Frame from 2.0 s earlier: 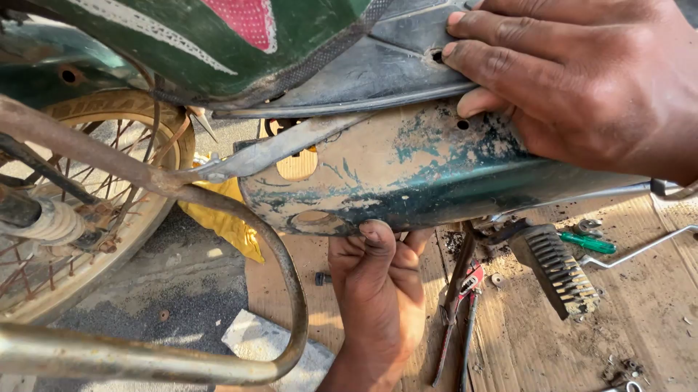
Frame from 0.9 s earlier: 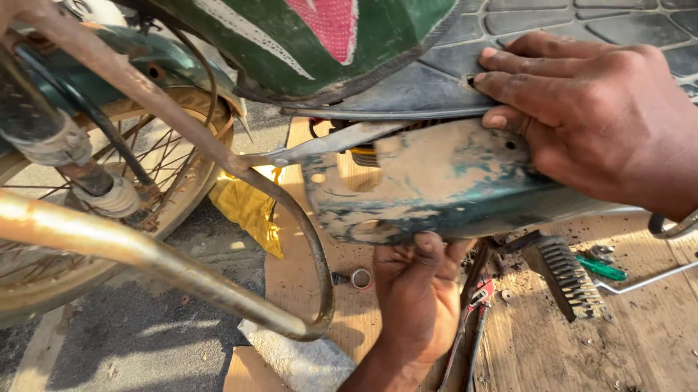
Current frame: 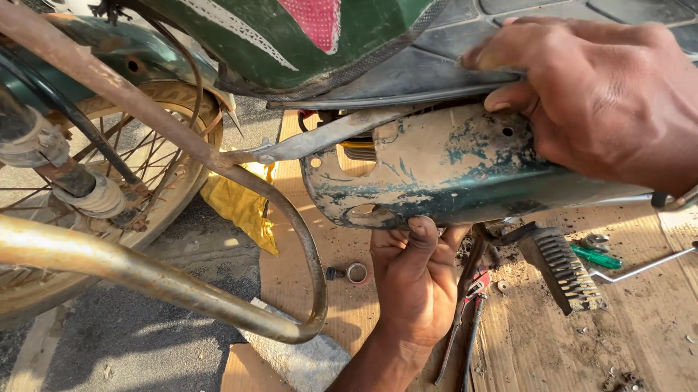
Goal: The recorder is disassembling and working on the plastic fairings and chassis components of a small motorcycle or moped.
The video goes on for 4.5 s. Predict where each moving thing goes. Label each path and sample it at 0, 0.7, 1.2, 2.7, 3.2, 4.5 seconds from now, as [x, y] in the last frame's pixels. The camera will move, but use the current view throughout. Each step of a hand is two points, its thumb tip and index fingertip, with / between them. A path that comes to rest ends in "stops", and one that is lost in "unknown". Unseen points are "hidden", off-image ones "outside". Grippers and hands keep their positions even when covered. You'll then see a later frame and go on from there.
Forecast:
dark green side panel with worn paint: [480, 169] [474, 177] [463, 179] [625, 154] [564, 156] [607, 150]
left hand: [419, 218]/[430, 205] [424, 214]/[431, 199] [373, 206]/[381, 203] [396, 188]/[348, 168] [454, 242]/[313, 213] [462, 232]/[519, 76]
right hand: [507, 89]/[494, 48] [478, 127]/[486, 93] [499, 236]/[462, 117] [494, 232]/[471, 124] [526, 204]/[529, 138] outside

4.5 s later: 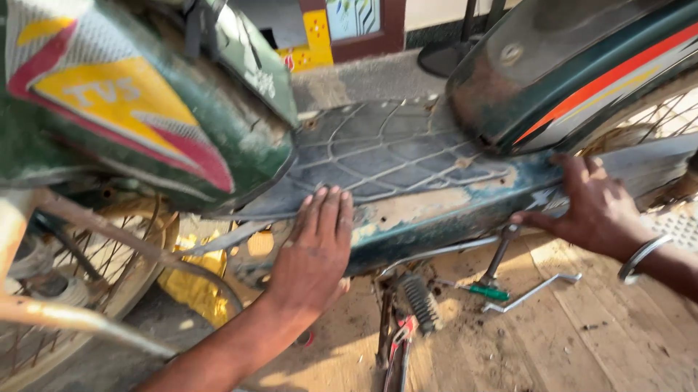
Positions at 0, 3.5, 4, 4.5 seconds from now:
dark green side panel with worn paint: [425, 223] [411, 238] [412, 216] [408, 218]
left hand: [342, 288]/[345, 191] [252, 263]/[274, 275] [238, 272]/[258, 273] [249, 265]/[271, 266]

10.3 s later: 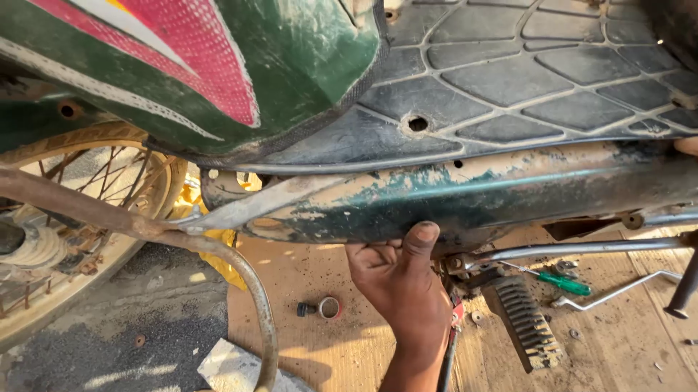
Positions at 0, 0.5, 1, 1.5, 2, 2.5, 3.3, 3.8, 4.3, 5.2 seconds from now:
dark green side panel with worn paint: [480, 196] [485, 196] [491, 193] [479, 194] [480, 210] [481, 204] [417, 197] [405, 192] [434, 175] [382, 155]
left hand: [425, 224]/[388, 218] [431, 217]/[395, 207] [439, 213]/[410, 187] [417, 215]/[393, 206] [396, 220]/[367, 186] [397, 211]/[374, 187] [389, 203]/[377, 166] [394, 201]/[381, 162] [382, 210]/[372, 173] outside

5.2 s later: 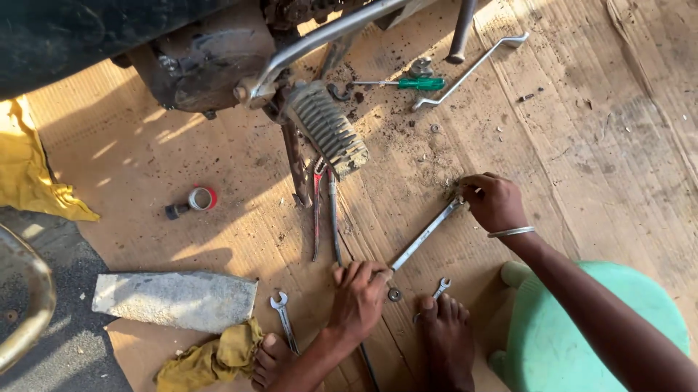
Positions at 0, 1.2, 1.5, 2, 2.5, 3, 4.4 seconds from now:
small metal screw: [458, 185] [457, 223] [421, 240] [423, 246] [426, 247] [421, 246] hidden
small dark bolt: hidden [467, 174] [467, 174] [467, 174] [468, 173] [467, 192] [453, 220]
left hand: [387, 287]/[389, 271] [401, 195]/[396, 196] [416, 230]/[419, 229] [422, 244]/[423, 233] [420, 246]/[424, 246] [414, 243]/[419, 246] [407, 248]/[405, 250]
right hand: [461, 190]/[461, 183] [460, 222]/[461, 220] [429, 248]/[430, 243] [429, 248]/[434, 244] [465, 180]/[466, 169] [481, 196]/[469, 188] [461, 230]/[454, 215]

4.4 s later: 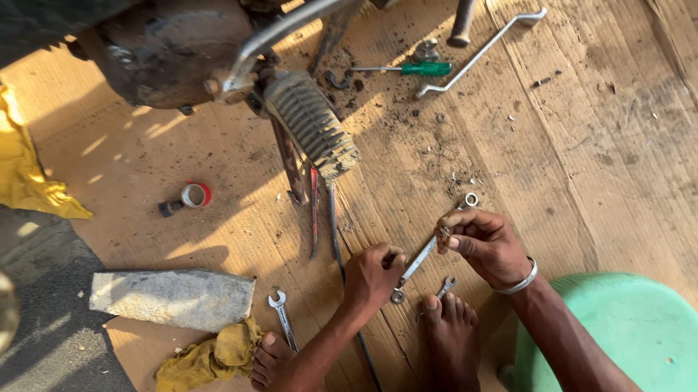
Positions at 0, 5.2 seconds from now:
dark green side panel with worn paint: [44, 22] outside
left hand: [400, 255]/[398, 256] outside
right hand: [455, 241]/[448, 225] [194, 262]/[152, 186]

